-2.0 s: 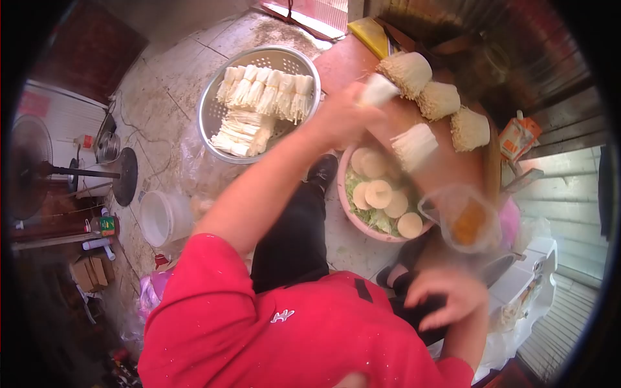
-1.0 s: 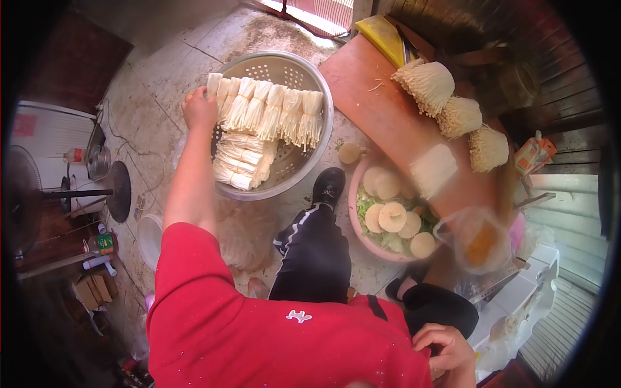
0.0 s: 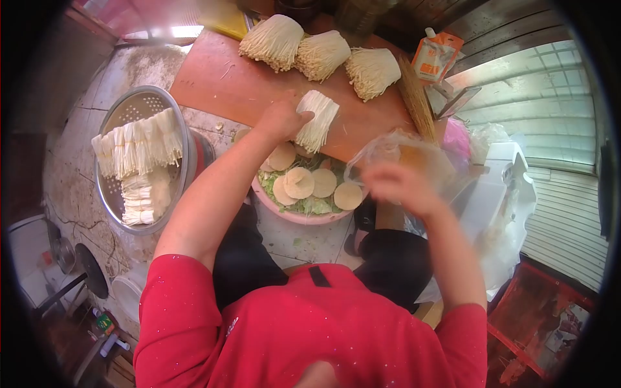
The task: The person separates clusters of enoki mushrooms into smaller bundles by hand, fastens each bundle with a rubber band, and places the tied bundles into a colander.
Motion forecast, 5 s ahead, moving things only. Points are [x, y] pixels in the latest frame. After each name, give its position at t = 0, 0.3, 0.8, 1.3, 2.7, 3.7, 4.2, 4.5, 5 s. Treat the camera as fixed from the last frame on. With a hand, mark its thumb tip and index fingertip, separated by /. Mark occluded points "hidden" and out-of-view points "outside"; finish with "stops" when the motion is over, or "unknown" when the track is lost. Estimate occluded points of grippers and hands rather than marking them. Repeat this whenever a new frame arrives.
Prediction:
enoki cluster: [316, 119] [315, 121] [314, 120] [317, 123] [309, 106] [305, 117] stops
small enoki bundle: hidden hidden hidden hidden [393, 147] [378, 177] [378, 180] [365, 171] [366, 175]
left hand: [311, 116]/[295, 95] [311, 120]/[299, 106] [312, 122]/[308, 108] [317, 125]/[311, 106] [319, 118]/[320, 100] [388, 192]/[387, 179] [392, 194]/[388, 177] [382, 170]/[377, 150] [381, 173]/[378, 160]
right hand: [373, 187]/[366, 178] [313, 134]/[318, 139] [316, 126]/[320, 127] [321, 131]/[319, 122] [389, 163]/[384, 132] [388, 178]/[384, 162] [390, 174]/[385, 164] [399, 167]/[392, 157] [377, 185]/[380, 178]

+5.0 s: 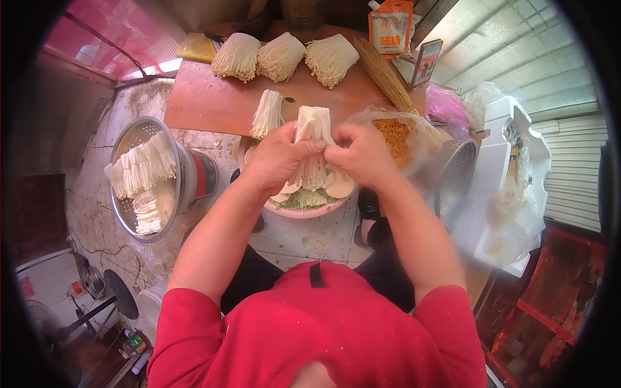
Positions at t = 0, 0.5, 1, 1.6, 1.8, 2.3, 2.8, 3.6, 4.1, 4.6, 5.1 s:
small enoki bundle: [312, 146] [257, 125] [297, 142] [319, 143] [319, 145] [319, 156] [323, 175] [312, 144] [301, 137] [313, 142] [309, 139]
yellow rubber band: hidden hidden hidden hidden hidden hidden hidden hidden hidden [355, 131] [339, 137]
left hand: [322, 140]/[323, 130] [267, 116]/[269, 109] [318, 162]/[316, 146] [332, 153]/[335, 145] [331, 155]/[332, 150] [331, 162]/[335, 164] [322, 188]/[345, 180] [330, 139]/[323, 147] [319, 129]/[314, 133] [334, 137]/[328, 138] [331, 141]/[323, 136]
right hand: [327, 154]/[334, 149] [346, 142]/[353, 145] [322, 138]/[315, 116] [325, 145]/[319, 127] [326, 144]/[321, 129] [322, 140]/[316, 133] [327, 166]/[318, 152] [393, 102]/[386, 98] [384, 135]/[386, 135] [361, 132]/[364, 135] [349, 131]/[344, 138]

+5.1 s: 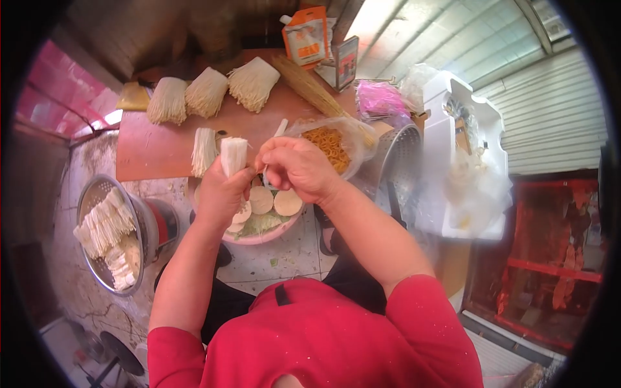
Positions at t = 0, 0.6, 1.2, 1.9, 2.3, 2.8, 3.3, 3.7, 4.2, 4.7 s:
small enoki bundle: [235, 170] [267, 176] [274, 186] [274, 188] [273, 187] [233, 181] [101, 252] [104, 282] [122, 286] [125, 280]
yellow rubber band: [257, 163] [266, 146] [267, 188] hidden hidden hidden hidden hidden hidden hidden
left hand: [254, 167]/[247, 164] [271, 184]/[268, 178] [279, 211]/[276, 173] [276, 210]/[271, 171] [273, 206]/[266, 168] [253, 182]/[249, 174] [104, 244]/[106, 233] [109, 289]/[102, 276] [123, 291]/[120, 281] [124, 288]/[122, 277]
right hand: [265, 154]/[262, 162] [262, 172]/[258, 146] [271, 201]/[262, 183] [269, 202]/[262, 192] [266, 204]/[259, 189] [268, 154]/[272, 142] [238, 188]/[240, 170] [232, 209]/[227, 190] [232, 217]/[228, 197] [236, 211]/[234, 193]

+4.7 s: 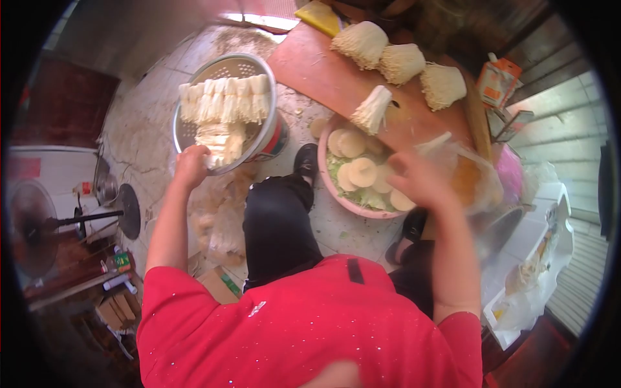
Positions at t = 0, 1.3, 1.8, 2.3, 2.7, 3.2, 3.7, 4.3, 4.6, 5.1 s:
enoki cluster: [373, 109] [396, 109] [416, 144] [417, 148] [403, 135] [370, 93] [387, 109] stops
small enoki bundle: hidden hidden hidden hidden [426, 148] [441, 158] [445, 145] [427, 139] [436, 154] [438, 167]
left hand: [201, 165]/[207, 154] [392, 108]/[398, 93] [417, 149]/[410, 122] [420, 157]/[423, 142] [405, 149]/[412, 137] [375, 106]/[367, 93] [445, 146]/[450, 138] [437, 143]/[433, 137] [449, 168]/[448, 165] [448, 180]/[451, 175]
right hand: [392, 178]/[396, 162] [419, 119]/[422, 106] [423, 165]/[423, 148] [423, 163]/[424, 149] [422, 167]/[425, 156] [436, 172]/[435, 163] [437, 153]/[436, 144] [444, 153]/[444, 133] [448, 156]/[444, 137] [451, 166]/[450, 155]

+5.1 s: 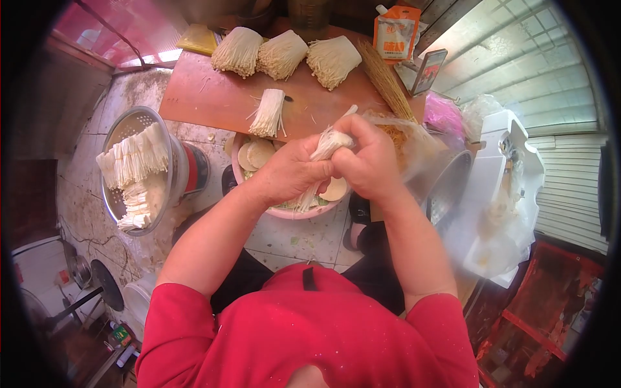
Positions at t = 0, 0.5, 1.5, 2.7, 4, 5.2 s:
small enoki bundle: [324, 158] [312, 153] [322, 216] [327, 172] [309, 148] [314, 150]
left hand: [340, 168]/[346, 160] [335, 146]/[337, 141] [332, 222]/[344, 227] [338, 160]/[349, 167] [332, 136]/[322, 140] [340, 141]/[331, 142]
right hand: [338, 152]/[336, 139] [347, 131]/[341, 127] [351, 223]/[326, 190] [346, 141]/[342, 137] [386, 142]/[386, 142] [394, 137]/[393, 142]

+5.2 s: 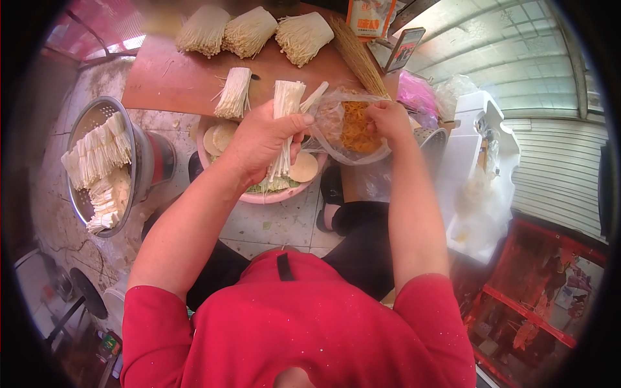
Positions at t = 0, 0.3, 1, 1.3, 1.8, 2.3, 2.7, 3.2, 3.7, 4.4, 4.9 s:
small enoki bundle: [285, 126] [287, 126] [283, 111] [273, 105] [302, 142] [306, 152] [268, 130] [264, 132] [273, 135] [174, 95] [190, 95]
yellow rubber band: [367, 113] [354, 113] [307, 127] [297, 136] [303, 134] [297, 155] [275, 116] [270, 116] [277, 120] [166, 85] [181, 78]
left hand: [314, 116]/[303, 118] [313, 115]/[303, 115] [299, 118]/[296, 107] [293, 115]/[288, 104] [305, 164]/[304, 149] [307, 175]/[305, 132] [282, 132]/[295, 112] [270, 128]/[291, 121] [283, 129]/[292, 120] [166, 79]/[176, 75] [192, 78]/[198, 74]
right hand: [368, 114]/[367, 118] [358, 108]/[358, 109] [321, 124]/[312, 128] [311, 140]/[293, 139] [302, 157]/[299, 124] [306, 172]/[300, 151] [328, 103]/[323, 96] [293, 123]/[290, 119] [294, 124]/[292, 128] [328, 96]/[327, 101] [322, 85]/[322, 94]

